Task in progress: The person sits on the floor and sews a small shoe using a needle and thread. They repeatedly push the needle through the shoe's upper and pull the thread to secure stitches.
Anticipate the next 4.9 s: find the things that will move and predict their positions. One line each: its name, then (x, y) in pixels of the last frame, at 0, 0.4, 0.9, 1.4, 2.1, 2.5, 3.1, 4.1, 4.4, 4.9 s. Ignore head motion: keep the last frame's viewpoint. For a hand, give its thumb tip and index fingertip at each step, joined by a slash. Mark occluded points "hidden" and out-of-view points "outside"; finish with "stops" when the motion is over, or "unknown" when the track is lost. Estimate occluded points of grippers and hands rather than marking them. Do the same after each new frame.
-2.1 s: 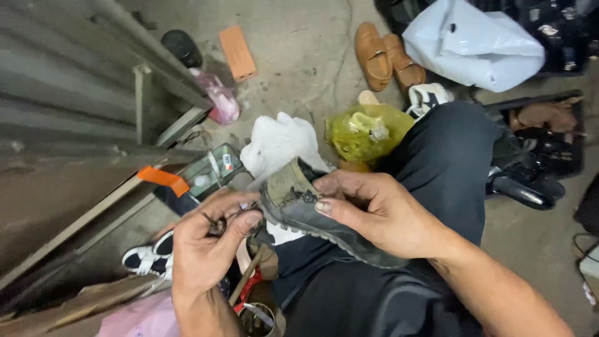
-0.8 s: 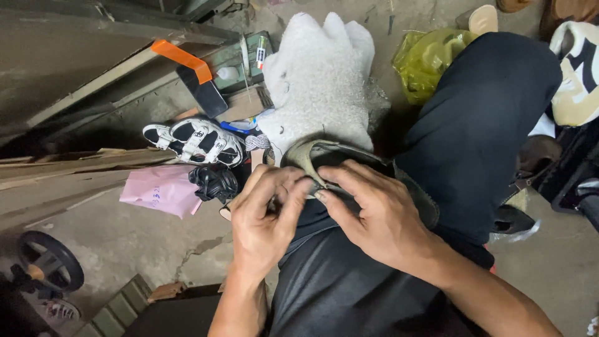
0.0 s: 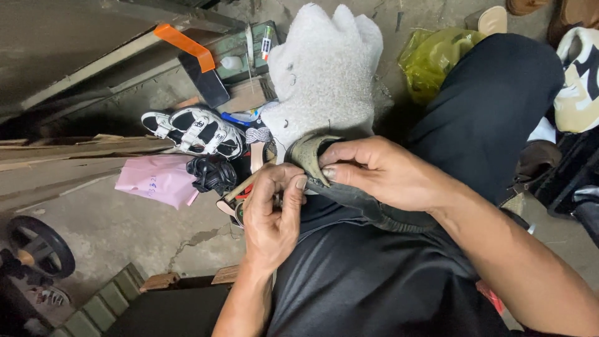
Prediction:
worn dark leather shoe: (351, 192) (354, 192) (353, 189) (355, 166) (363, 187) (366, 188) (367, 177) (352, 147) (370, 153) (375, 167)
sewing awl needle: (276, 201) (279, 201) (265, 202) (259, 195) (250, 201) (255, 194) (252, 187) (273, 195) (293, 200) (284, 192)
thin black thread: (312, 181) (317, 182) (310, 185) (306, 183) hidden hidden (318, 119) (311, 170) (328, 173) (330, 177)
left hand: (302, 176)/(304, 175) (306, 177)/(307, 172) (300, 182)/(299, 164) (295, 176)/(297, 167) (282, 185)/(289, 183) (279, 178)/(290, 178) (283, 176)/(292, 172) (302, 177)/(297, 154) (332, 182)/(323, 161) (318, 178)/(321, 180)
right hand: (331, 168)/(317, 176) (326, 173)/(319, 180) (329, 169)/(317, 183) (314, 176)/(310, 178) (304, 335)/(294, 275) (294, 310)/(280, 291) (307, 178)/(310, 175) (330, 166)/(337, 148) (345, 177)/(341, 159) (348, 178)/(350, 154)

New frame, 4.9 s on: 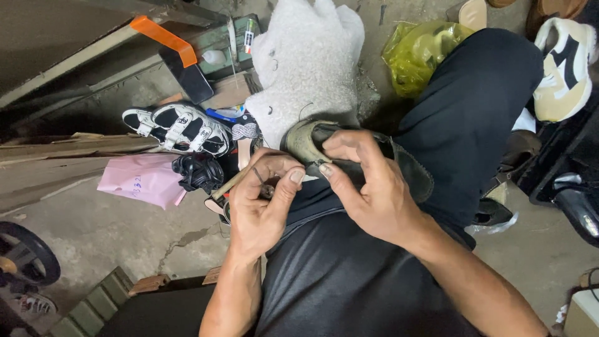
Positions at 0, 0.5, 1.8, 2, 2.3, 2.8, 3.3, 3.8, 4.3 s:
sewing awl needle: (264, 185) (264, 202) (285, 195) (289, 194) (288, 213) (270, 213) (267, 207) (260, 165) (265, 165)
thin black thread: (311, 168) (305, 170) (295, 115) (297, 115) (279, 149) (275, 152) (274, 152) (302, 162) (311, 168)
left hand: (298, 170)/(302, 172) (296, 182)/(289, 162) (300, 167)/(325, 151) (294, 169)/(306, 161) (288, 199)/(310, 191) (297, 198)/(301, 194) (297, 189)/(300, 185) (285, 144)/(285, 144) (291, 141)/(291, 139)
right hand: (329, 170)/(331, 146) (331, 168)/(322, 162) (335, 171)/(327, 168) (341, 168)/(331, 166) (343, 162)/(333, 159) (335, 181)/(331, 156) (321, 178)/(322, 173) (333, 178)/(330, 175) (324, 179)/(320, 155)

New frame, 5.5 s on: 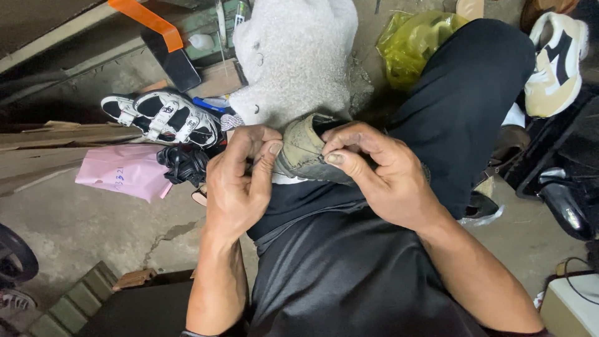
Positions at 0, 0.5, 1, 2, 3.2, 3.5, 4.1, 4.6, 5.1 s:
worn dark leather shoe: (337, 152) (336, 160) (353, 152) (314, 150) (313, 150) (313, 147) (320, 151) (349, 151) (350, 151)
sewing awl needle: (249, 166) (247, 178) (310, 212) (296, 232) (241, 202) (266, 214) (306, 221) (276, 216) (284, 208)
thin black thread: (301, 152) (301, 155) (265, 148) stops
left hand: (274, 147)/(273, 141) (281, 152)/(281, 146) (315, 181)/(317, 183) (310, 201)/(311, 196) (268, 175)/(268, 170) (298, 195)/(298, 187) (325, 200)/(332, 193) (306, 189)/(301, 170) (307, 181)/(303, 172)
right hand: (335, 153)/(329, 152) (343, 158)/(330, 146) (318, 168)/(327, 146) (326, 148)/(313, 147) (325, 159)/(309, 150) (324, 158)/(313, 154) (337, 160)/(320, 144) (332, 184)/(328, 178) (348, 164)/(335, 162)

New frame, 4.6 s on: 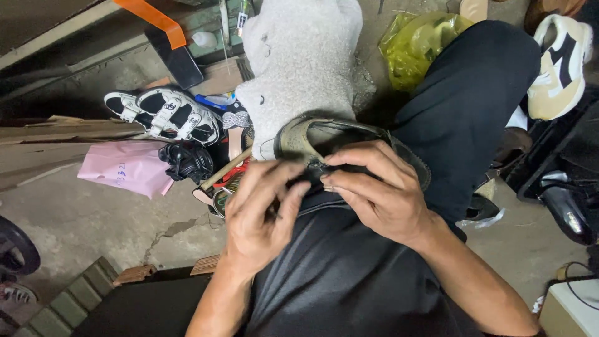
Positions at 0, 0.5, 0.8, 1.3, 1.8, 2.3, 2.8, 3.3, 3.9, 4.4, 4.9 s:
worn dark leather shoe: (348, 150) (349, 149) (346, 153) (336, 158) (340, 146) (332, 144) (348, 139) (374, 124) (379, 126) (392, 125) (392, 132)
green lighter with red button: (242, 19) (242, 19) (242, 19) (242, 19) (242, 19) (242, 19) (242, 19) (243, 11) (259, 77) (378, 143) (353, 150)
sewing awl needle: (274, 213) (282, 206) (276, 202) (264, 191) (261, 179) (193, 157) (230, 69) (227, 84) (223, 114) (304, 145) hidden
thin black thread: (266, 147) (266, 147) (268, 147) (322, 165) (309, 164) (292, 140) stops
left hand: (304, 187)/(299, 168) (305, 179)/(302, 171) (303, 174)/(309, 172) (294, 172)/(296, 166) (291, 161)/(295, 154) (234, 138)/(237, 131) (240, 71)/(242, 76) (244, 29)/(231, 30) (221, 80)/(221, 72) (338, 147)/(347, 141) (315, 137)/(335, 154)
right hand: (330, 183)/(326, 177) (346, 163)/(334, 160) (340, 144)/(329, 144) (367, 149)/(361, 148) (324, 169)/(322, 146) (335, 156)/(330, 149) (358, 152)/(352, 132) (384, 135)/(374, 125) (388, 134)/(380, 118) (393, 132)/(380, 120) (381, 136)/(368, 126)

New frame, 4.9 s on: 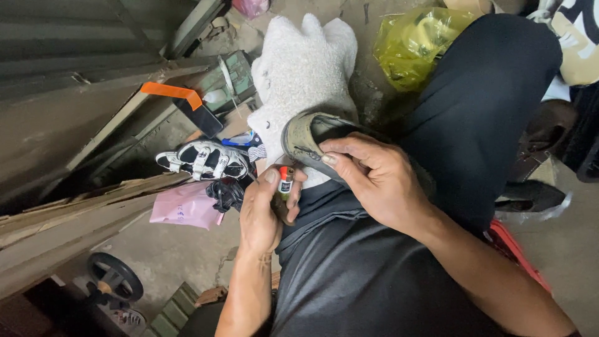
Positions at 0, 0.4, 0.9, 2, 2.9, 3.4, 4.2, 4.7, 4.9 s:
worn dark leather shoe: (344, 152) (350, 157) (356, 165) (333, 164) (338, 164) (339, 170) (325, 151) (314, 146) (310, 143)
green lighter with red button: (285, 183) (287, 184) (287, 193) (262, 190) (222, 176) (224, 156) (232, 86) (242, 76) (241, 77)
sewing awl needle: hidden hidden hidden (217, 217) (172, 204) (182, 181) hidden hidden hidden
left hand: (274, 170)/(305, 179) (281, 166)/(303, 185) (283, 173)/(307, 193) (264, 186)/(257, 173) (203, 176)/(208, 165) (217, 151)/(211, 145) (238, 84)/(237, 89) (244, 77)/(238, 80) (233, 66)/(225, 69)
right hand: (333, 158)/(322, 150) (328, 165)/(317, 156) (321, 174)/(303, 168) (331, 159)/(317, 153) (345, 157)/(331, 148) (346, 168)/(334, 156) (337, 154)/(326, 143) (326, 151)/(314, 142) (320, 158)/(316, 143)

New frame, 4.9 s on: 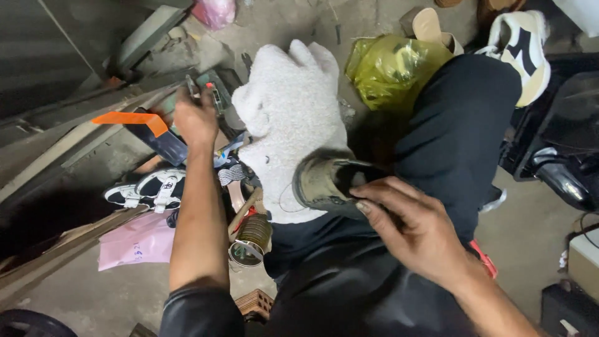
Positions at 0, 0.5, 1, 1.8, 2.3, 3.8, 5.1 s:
worn dark leather shoe: (342, 189) (374, 214) (375, 219) (380, 232) (381, 222) (361, 253) (354, 328)
sewing awl needle: hidden (297, 259) (246, 273) (214, 206) (216, 197) (185, 302) outside
thin black thread: (286, 198) (286, 198) (290, 217) (283, 208) (280, 206) (289, 234) (305, 279)
left hand: (207, 87)/(196, 90) (335, 259)/(334, 254) (286, 253)/(292, 251) (241, 184)/(259, 201) (247, 177)/(260, 193) (232, 261)/(246, 278) outside
right hand: (363, 209)/(354, 191) (351, 291)/(349, 278) (368, 250)/(367, 228) (391, 228)/(379, 228) (350, 239)/(340, 223) (351, 249)/(342, 243) (365, 328)/(358, 331)

